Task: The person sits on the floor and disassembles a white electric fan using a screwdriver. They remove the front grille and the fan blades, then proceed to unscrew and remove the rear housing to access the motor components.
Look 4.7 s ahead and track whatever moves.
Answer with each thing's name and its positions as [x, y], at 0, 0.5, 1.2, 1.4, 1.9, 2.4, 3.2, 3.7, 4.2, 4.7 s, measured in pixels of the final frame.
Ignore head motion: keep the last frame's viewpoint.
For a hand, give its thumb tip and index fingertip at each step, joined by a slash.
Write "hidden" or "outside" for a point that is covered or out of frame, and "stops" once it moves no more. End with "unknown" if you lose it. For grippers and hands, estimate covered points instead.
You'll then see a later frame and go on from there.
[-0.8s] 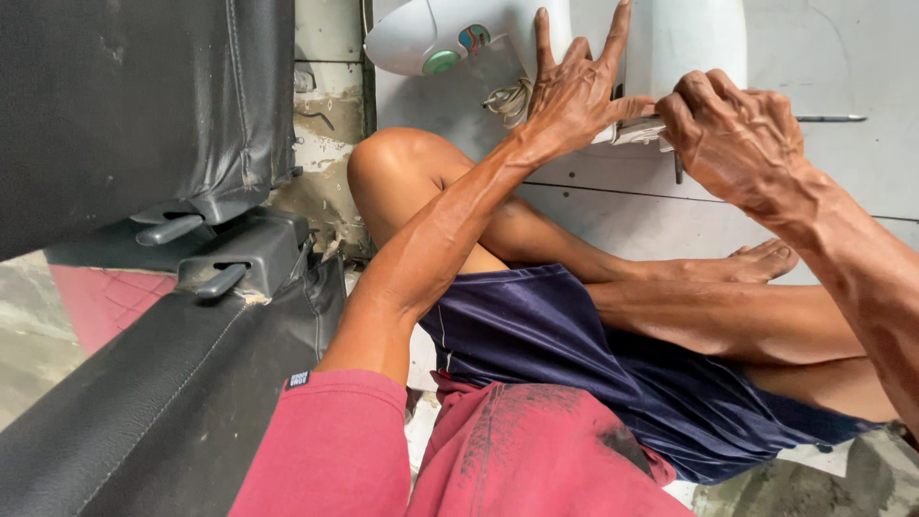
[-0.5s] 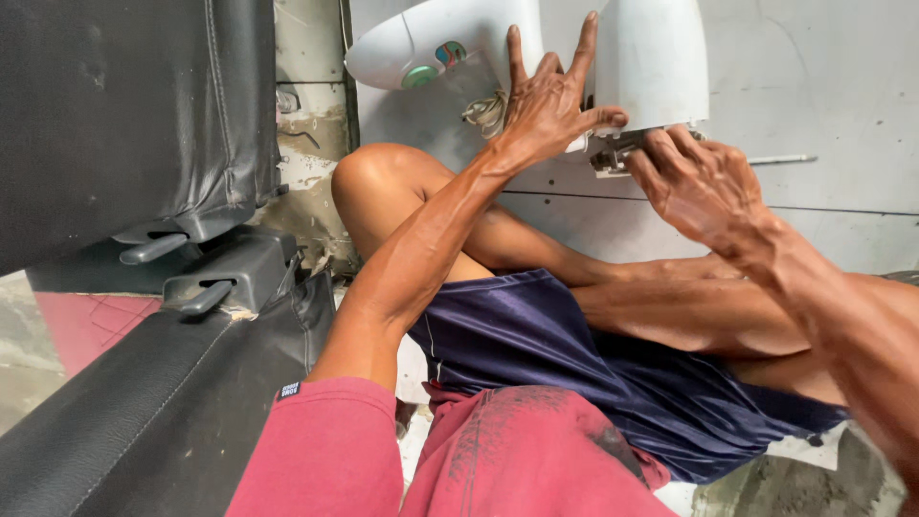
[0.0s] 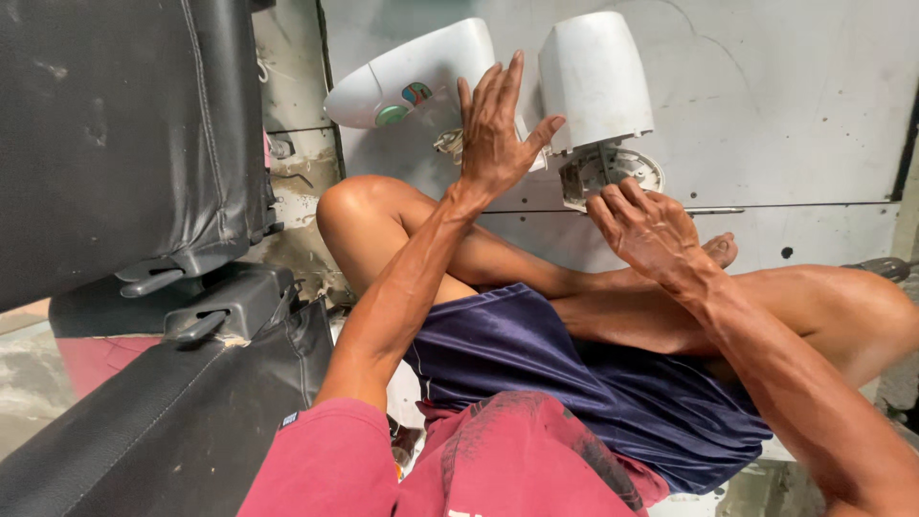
round white plastic motor cover plate: [613, 178] [624, 201] [606, 207] [591, 196] [581, 198] [604, 216] [560, 141] [608, 54] outside outside
thin metal screwdriver: [668, 213] [690, 231] [756, 190] [744, 197] [707, 209] [722, 202] [674, 249] [677, 52] outside [643, 26]
left hand: [561, 118]/[518, 56] [547, 152]/[534, 113] [571, 221]/[585, 207] [556, 206]/[569, 191] [542, 195]/[556, 181] [556, 207]/[567, 193] [532, 135]/[536, 134] [590, 59]/[590, 37] [572, 19]/outside [569, 8]/outside
right hand: [613, 197]/[607, 210] [633, 231]/[622, 236] [677, 171]/[687, 164] [675, 193]/[674, 192] [649, 214]/[660, 213] [671, 204]/[696, 199] [632, 247]/[635, 244] [623, 29]/[624, 16] outside outside

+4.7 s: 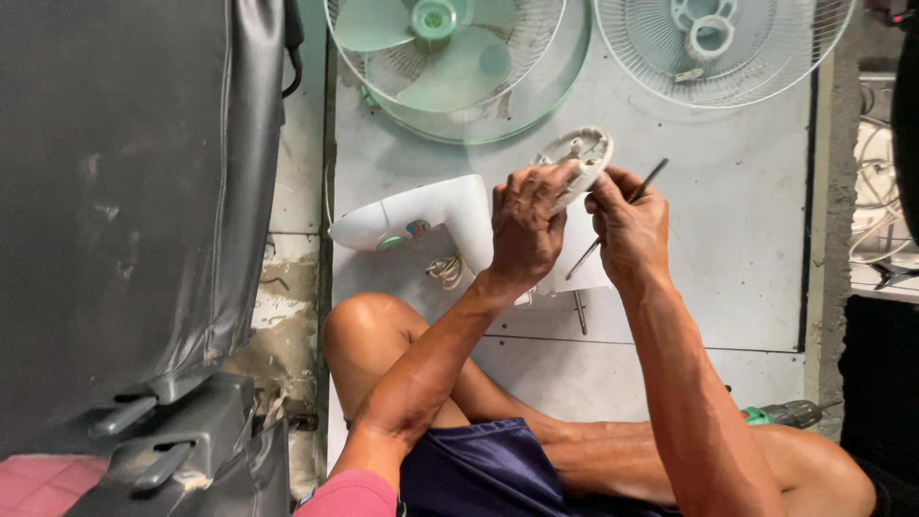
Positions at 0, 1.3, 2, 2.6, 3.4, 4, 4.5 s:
round white plastic motor cover plate: [576, 165] [568, 159] [688, 49] [677, 81] [677, 81] [677, 81] hidden
thin metal screwdriver: [617, 218] [648, 146] [740, 99] [749, 188] hidden hidden hidden
left hand: [563, 199]/[577, 162] [529, 171]/[523, 162] [539, 180]/[539, 154] [539, 213]/[531, 171] [495, 238]/[422, 202] [495, 241]/[427, 195] [500, 253]/[441, 194]
right hand: [591, 171]/[588, 169] [616, 134]/[614, 163] [720, 56]/[717, 68] [742, 134]/[730, 127] [565, 241]/[607, 214] [555, 247]/[598, 221] [560, 253]/[596, 231]

